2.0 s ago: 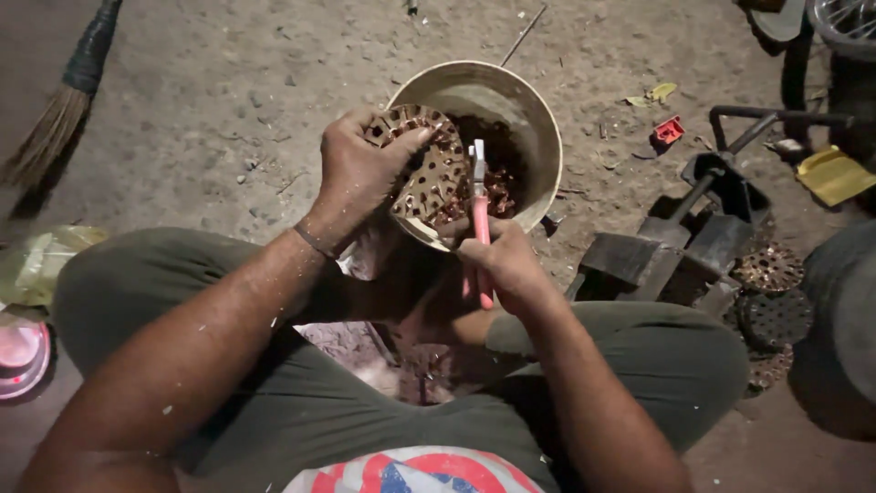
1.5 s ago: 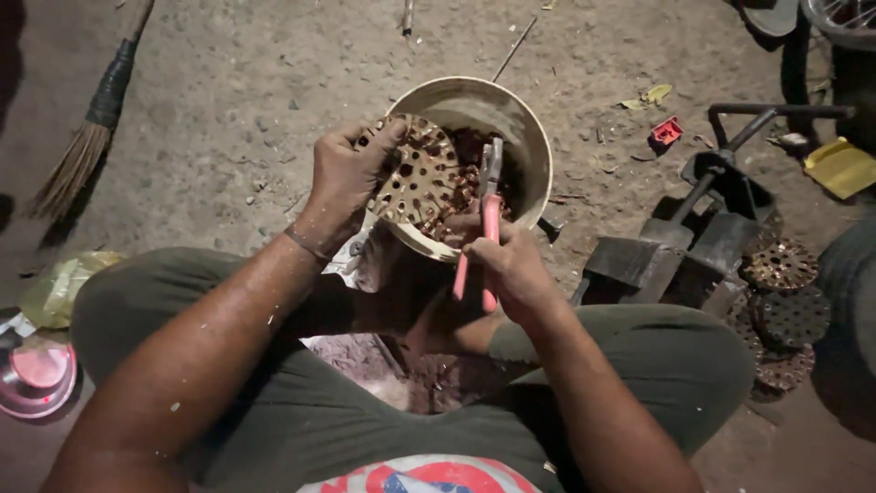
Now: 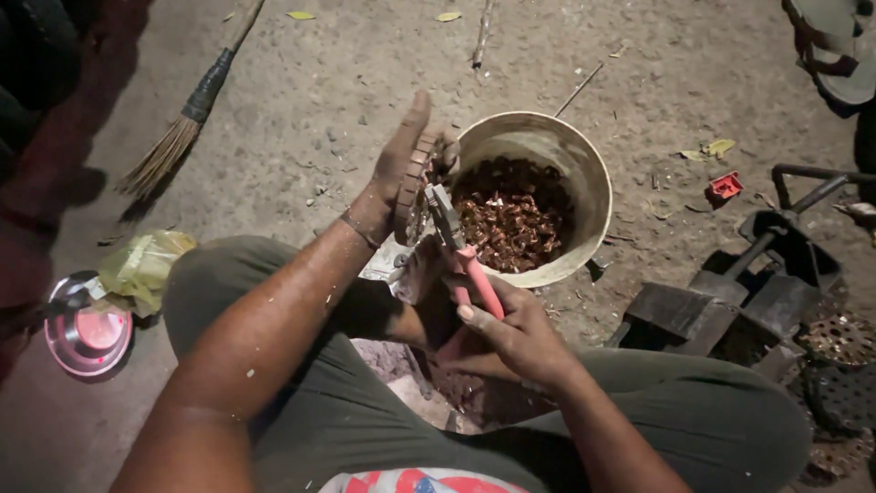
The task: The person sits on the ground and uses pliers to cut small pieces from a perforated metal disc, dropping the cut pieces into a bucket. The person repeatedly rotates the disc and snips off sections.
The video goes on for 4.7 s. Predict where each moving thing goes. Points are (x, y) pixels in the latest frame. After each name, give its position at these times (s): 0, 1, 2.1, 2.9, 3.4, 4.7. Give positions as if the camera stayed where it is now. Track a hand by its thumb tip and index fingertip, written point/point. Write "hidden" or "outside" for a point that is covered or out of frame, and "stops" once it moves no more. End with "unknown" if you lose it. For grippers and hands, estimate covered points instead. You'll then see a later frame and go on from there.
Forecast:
perforated round metal disc: (416, 188) (428, 189) (442, 185) (435, 182) (443, 188) (452, 149)
pink-handled pliers: (463, 255) (469, 265) (490, 233) (475, 250) (475, 253) (525, 199)
left hand: (418, 91)/(444, 149) (435, 105)/(450, 165) (416, 103)/(441, 156) (404, 93)/(421, 150) (408, 101)/(429, 159) (409, 73)/(443, 121)
right hand: (461, 312)/(461, 268) (456, 342)/(458, 335) (479, 290)/(479, 259) (468, 311)/(473, 260) (460, 314)/(463, 263) (525, 250)/(526, 231)

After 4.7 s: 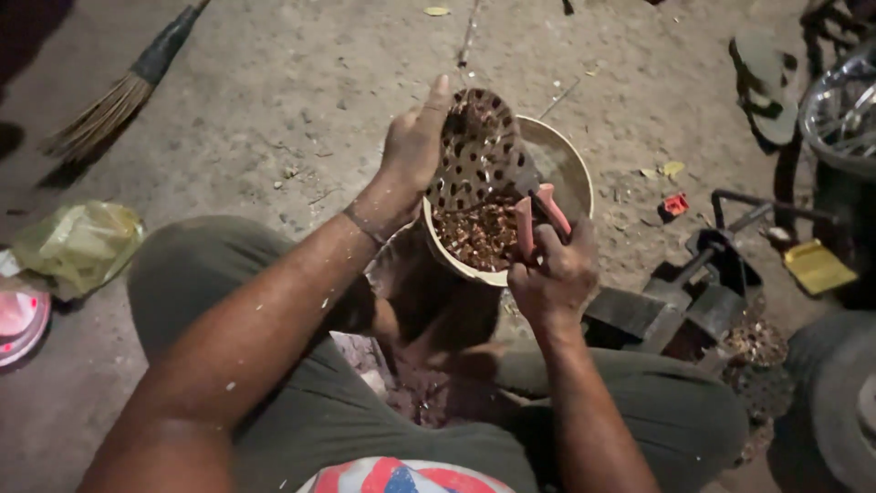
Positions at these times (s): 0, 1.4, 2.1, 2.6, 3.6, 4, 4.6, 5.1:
perforated round metal disc: (474, 151) (431, 174) (446, 181) (449, 184) (471, 195) (506, 185) (487, 180) (464, 170)
pink-handled pliers: (535, 205) (479, 268) (485, 256) (488, 262) (501, 257) (535, 261) (535, 215) (525, 246)
left hand: (444, 72)/(465, 122) (419, 78)/(448, 125) (435, 89)/(425, 144) (445, 100)/(455, 151) (463, 115)/(467, 152) (500, 147)/(517, 148) (500, 160)/(477, 145) (484, 148)/(463, 131)
right hand: (530, 253)/(534, 236) (495, 335)/(467, 315) (473, 316)/(470, 272) (484, 324)/(463, 283) (479, 319)/(473, 277) (517, 332)/(501, 319) (503, 256)/(504, 240) (513, 299)/(492, 271)

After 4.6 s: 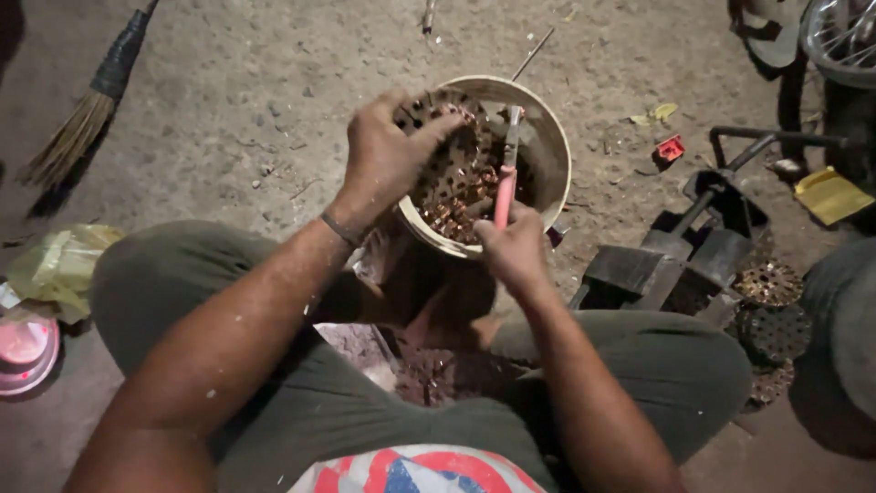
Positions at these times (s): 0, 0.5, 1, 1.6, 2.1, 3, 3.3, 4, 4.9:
perforated round metal disc: (445, 144) (423, 137) (462, 173) (401, 153) (398, 148) (398, 148) (433, 126) (392, 148) (404, 141)
pink-handled pliers: (506, 175) (495, 208) (537, 190) (501, 186) (450, 212) (445, 231) (498, 188) (458, 202) (440, 231)
left hand: (454, 120)/(430, 107) (439, 109)/(416, 95) (457, 122)/(454, 143) (382, 58)/(427, 120) (393, 54)/(413, 111) (407, 74)/(432, 95) (426, 60)/(431, 81) (364, 63)/(410, 116) (406, 55)/(421, 112)
right hand: (479, 223)/(479, 206) (488, 266)/(465, 239) (517, 244)/(499, 208) (485, 235)/(484, 243) (455, 269)/(453, 232) (432, 304)/(431, 279) (470, 229)/(481, 202) (454, 259)/(455, 214) (441, 299)/(429, 280)

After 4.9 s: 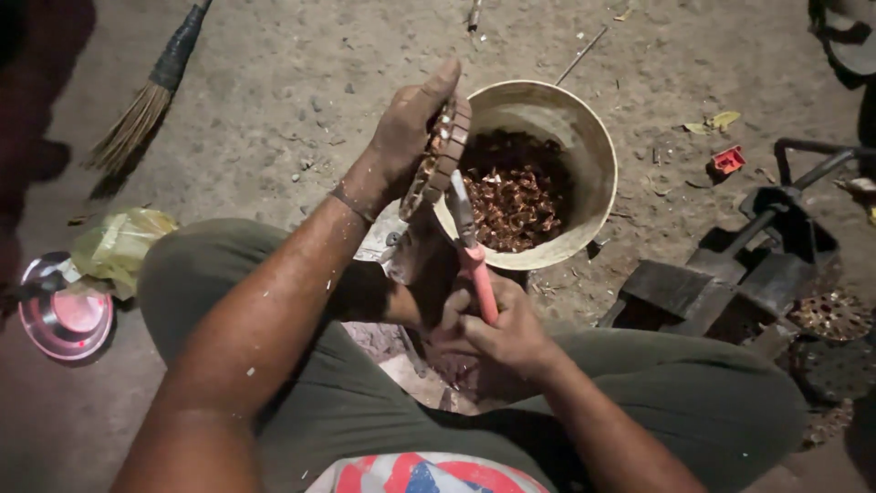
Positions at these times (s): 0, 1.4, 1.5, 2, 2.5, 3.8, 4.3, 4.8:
perforated round metal disc: (438, 156) (448, 171) (449, 169) (449, 165) (452, 190) (456, 183) (423, 158) (441, 191)
pink-handled pliers: (471, 251) (493, 242) (496, 243) (485, 241) (478, 253) (495, 226) (490, 221) (489, 208)
left hand: (446, 67)/(458, 126) (459, 85)/(467, 152) (449, 77)/(463, 136) (434, 74)/(455, 126) (496, 118)/(491, 183) (445, 116)/(459, 169) (437, 109)/(454, 154) (448, 146)/(472, 172)
right hand: (467, 322)/(456, 300) (500, 321)/(480, 261) (502, 321)/(478, 262) (484, 329)/(455, 306) (496, 351)/(478, 358) (517, 312)/(467, 271) (498, 293)/(491, 228) (488, 274)/(494, 215)

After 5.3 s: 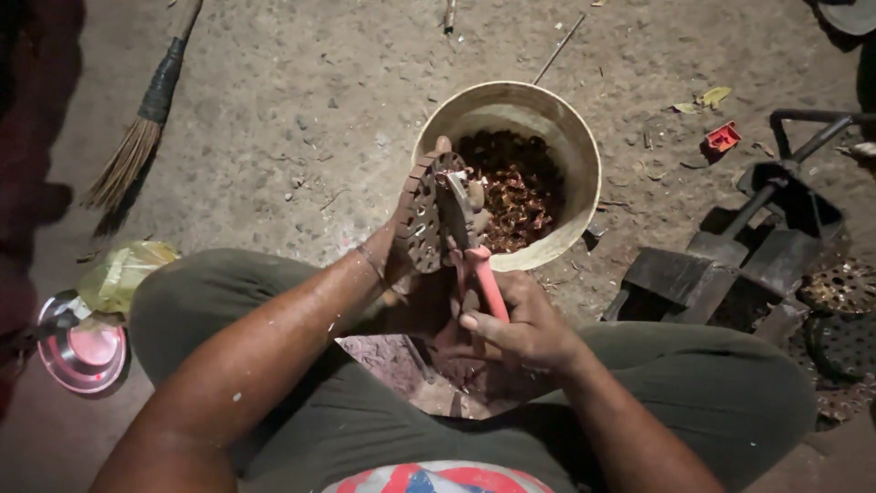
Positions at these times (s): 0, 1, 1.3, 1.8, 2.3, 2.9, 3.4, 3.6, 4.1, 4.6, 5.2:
perforated round metal disc: (431, 212) (415, 188) (422, 192) (418, 196) (411, 190) (403, 190) (397, 197) (402, 195) (406, 190) (418, 184) (422, 170)
pink-handled pliers: (471, 253) (469, 251) (492, 236) (462, 249) (470, 253) (465, 258) (450, 272) (446, 271) (467, 225) (471, 246) (468, 242)
left hand: (438, 135)/(465, 202) (406, 114)/(468, 160) (410, 119)/(451, 166) (413, 116)/(447, 170) (418, 108)/(431, 148) (411, 99)/(428, 151) (426, 112)/(431, 155) (420, 107)/(426, 147) (402, 104)/(432, 158) (388, 85)/(420, 134) (388, 76)/(414, 123)
right hand: (468, 323)/(473, 322) (490, 325)/(445, 287) (504, 309)/(461, 252) (491, 331)/(449, 269) (495, 327)/(467, 270) (493, 329)/(466, 274) (440, 338)/(434, 287) (427, 331)/(429, 293) (469, 267)/(462, 235) (470, 305)/(464, 266) (457, 303)/(453, 262)

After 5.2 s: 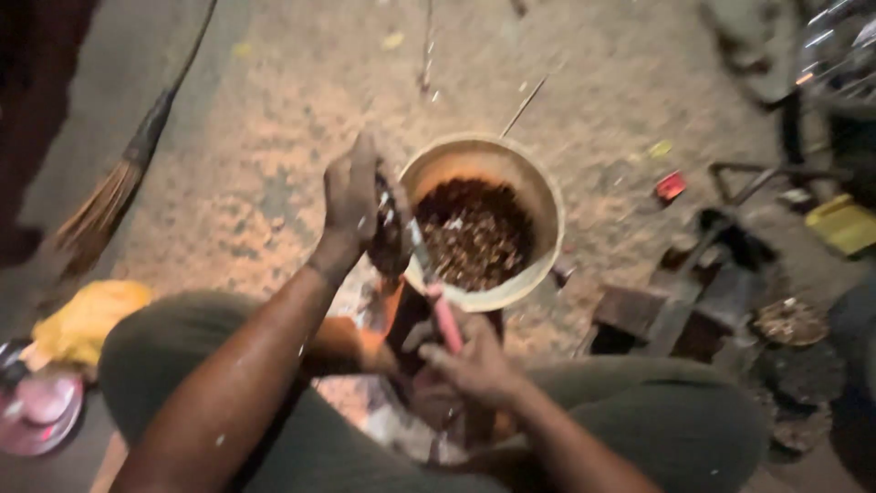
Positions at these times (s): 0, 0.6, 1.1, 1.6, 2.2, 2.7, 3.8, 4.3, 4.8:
perforated round metal disc: (390, 223) (410, 191) (404, 192) (397, 187) (396, 224) (388, 208) (423, 209) (430, 202) (419, 195)
pink-handled pliers: (434, 290) (463, 267) (468, 245) (470, 241) (437, 277) (455, 275) (466, 278) (482, 243) (481, 240)
left hand: (358, 140)/(382, 181) (407, 149)/(416, 145) (393, 153)/(379, 154) (396, 147)/(362, 150) (384, 147)/(434, 198) (352, 131)/(419, 172) (410, 167)/(436, 158) (413, 168)/(424, 167) (417, 169)/(393, 166)
right hand: (423, 350)/(419, 310) (445, 316)/(442, 292) (465, 285)/(457, 255) (470, 286)/(470, 266) (451, 337)/(438, 293) (448, 336)/(450, 284) (455, 352)/(436, 344) (469, 288)/(461, 259) (479, 290)/(481, 272)

